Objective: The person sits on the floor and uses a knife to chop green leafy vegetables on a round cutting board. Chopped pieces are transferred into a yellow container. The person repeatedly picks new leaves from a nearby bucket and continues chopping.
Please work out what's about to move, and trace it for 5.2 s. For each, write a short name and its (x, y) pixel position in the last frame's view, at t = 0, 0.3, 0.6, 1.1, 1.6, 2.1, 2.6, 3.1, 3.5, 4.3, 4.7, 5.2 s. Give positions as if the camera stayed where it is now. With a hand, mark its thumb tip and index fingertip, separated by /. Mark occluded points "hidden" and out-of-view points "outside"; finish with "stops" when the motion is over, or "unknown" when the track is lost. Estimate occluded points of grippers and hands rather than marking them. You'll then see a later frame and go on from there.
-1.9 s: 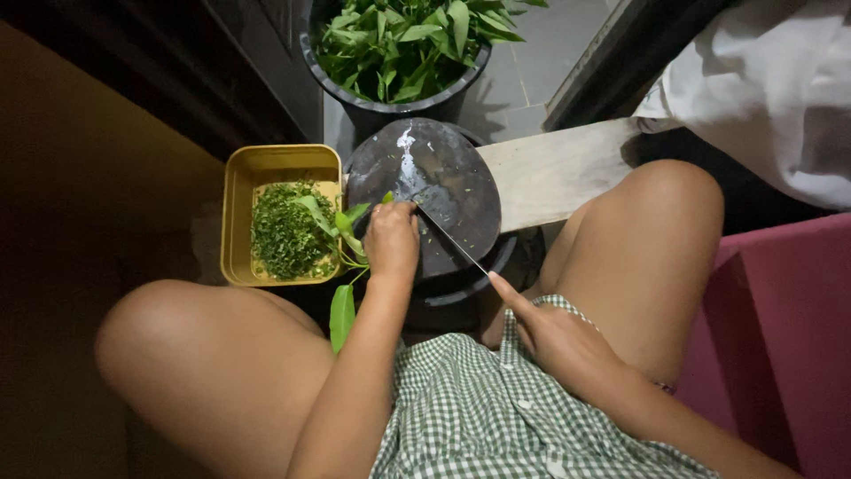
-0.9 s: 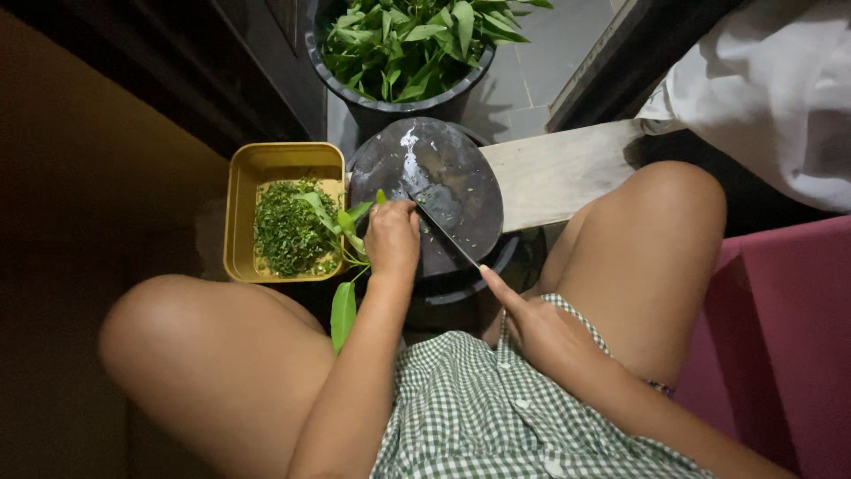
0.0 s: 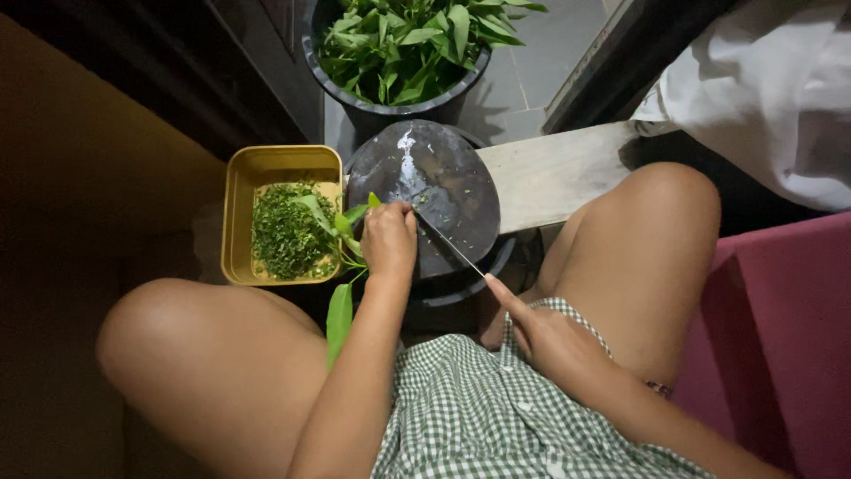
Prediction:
kitchen knife: (463, 255) (456, 254) (459, 243) (452, 249) (459, 253) (462, 252) (448, 243) (454, 252) (464, 251) (463, 249) (458, 255) (460, 257)
right hand: (517, 331)/(494, 272) (517, 329)/(491, 273) (504, 313)/(489, 258) (511, 317)/(483, 264) (524, 327)/(492, 271) (516, 324)/(493, 267) (500, 311)/(480, 257) (519, 320)/(487, 267) (519, 319)/(495, 263) (515, 317)/(495, 264) (516, 328)/(490, 272) (512, 326)/(492, 269)

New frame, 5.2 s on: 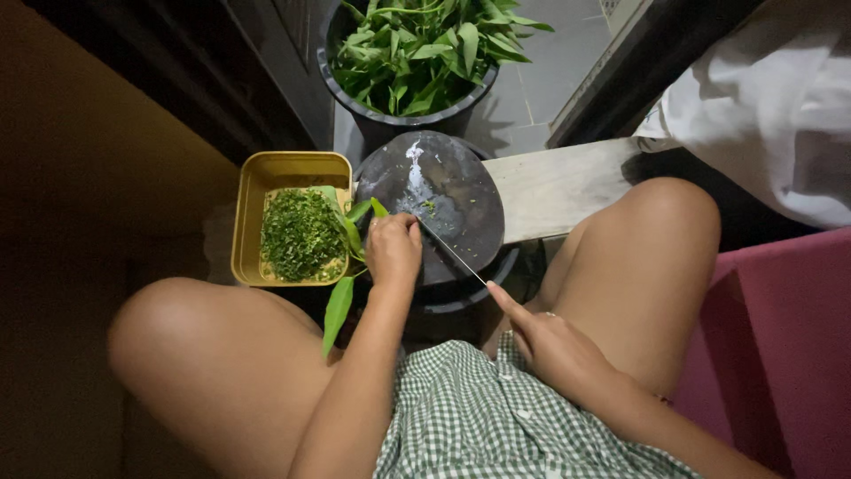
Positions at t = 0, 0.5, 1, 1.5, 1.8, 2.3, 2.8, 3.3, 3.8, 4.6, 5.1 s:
kitchen knife: (465, 263) (465, 255) (455, 258) (458, 262) (459, 255) (451, 254) (457, 262) (464, 265) (466, 253) (463, 257) (450, 254)

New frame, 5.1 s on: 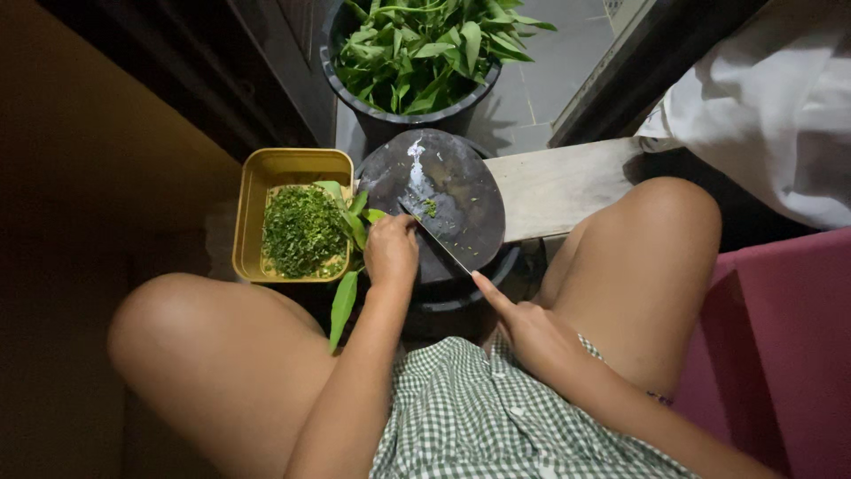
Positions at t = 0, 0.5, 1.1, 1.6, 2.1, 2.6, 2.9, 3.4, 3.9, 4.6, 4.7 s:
kitchen knife: (451, 254) (455, 260) (460, 262) (458, 260) (453, 248) (452, 258) (463, 247) (461, 260) (464, 258) (460, 257) (467, 261)

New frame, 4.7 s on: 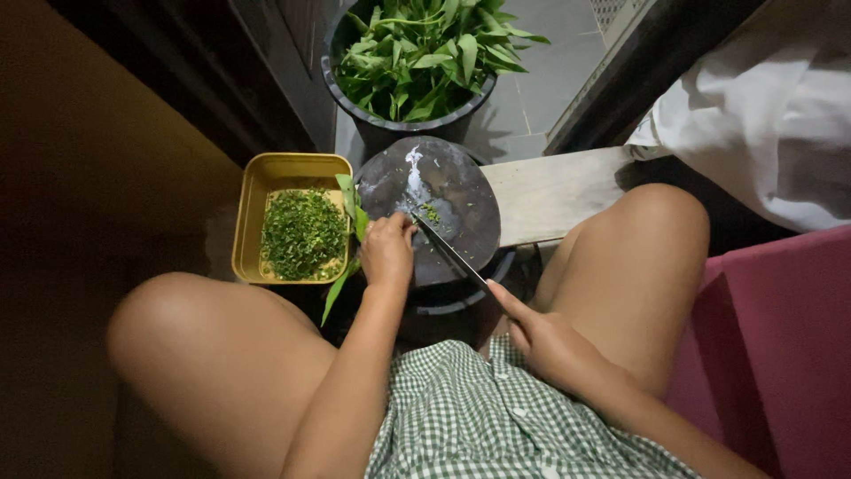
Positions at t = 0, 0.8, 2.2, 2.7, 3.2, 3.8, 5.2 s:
kitchen knife: (464, 263) (452, 255) (451, 259) (456, 260) (457, 250) (462, 260) (454, 248)
right hand: (514, 328)/(495, 277) (497, 321)/(480, 267) (502, 329)/(480, 275) (498, 318)/(483, 270) (496, 311)/(485, 264) (510, 324)/(491, 274) (498, 311)/(484, 261)

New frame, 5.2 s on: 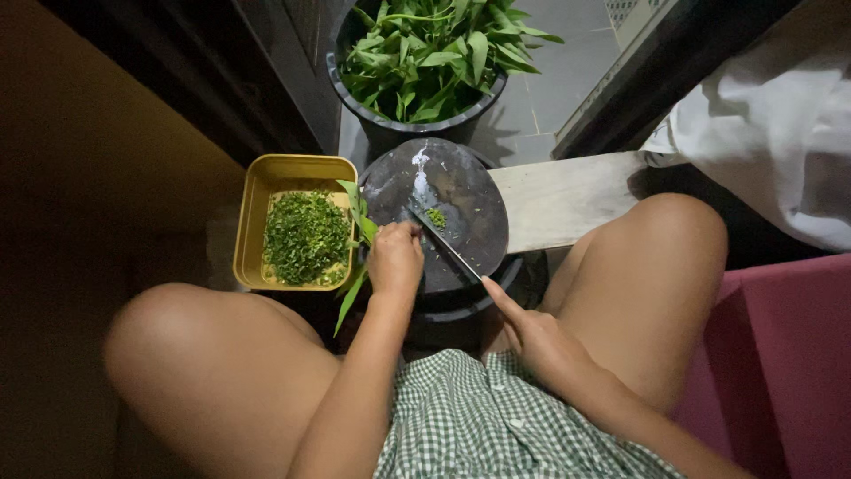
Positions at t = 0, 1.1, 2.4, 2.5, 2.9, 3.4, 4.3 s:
kitchen knife: (461, 259) (466, 273) (465, 276) (465, 276) (459, 255) (448, 263) (462, 260)
right hand: (506, 326)/(492, 274) (526, 348)/(496, 291) (513, 340)/(494, 289) (519, 345)/(496, 292) (507, 319)/(489, 268) (499, 333)/(481, 276) (504, 321)/(490, 273)

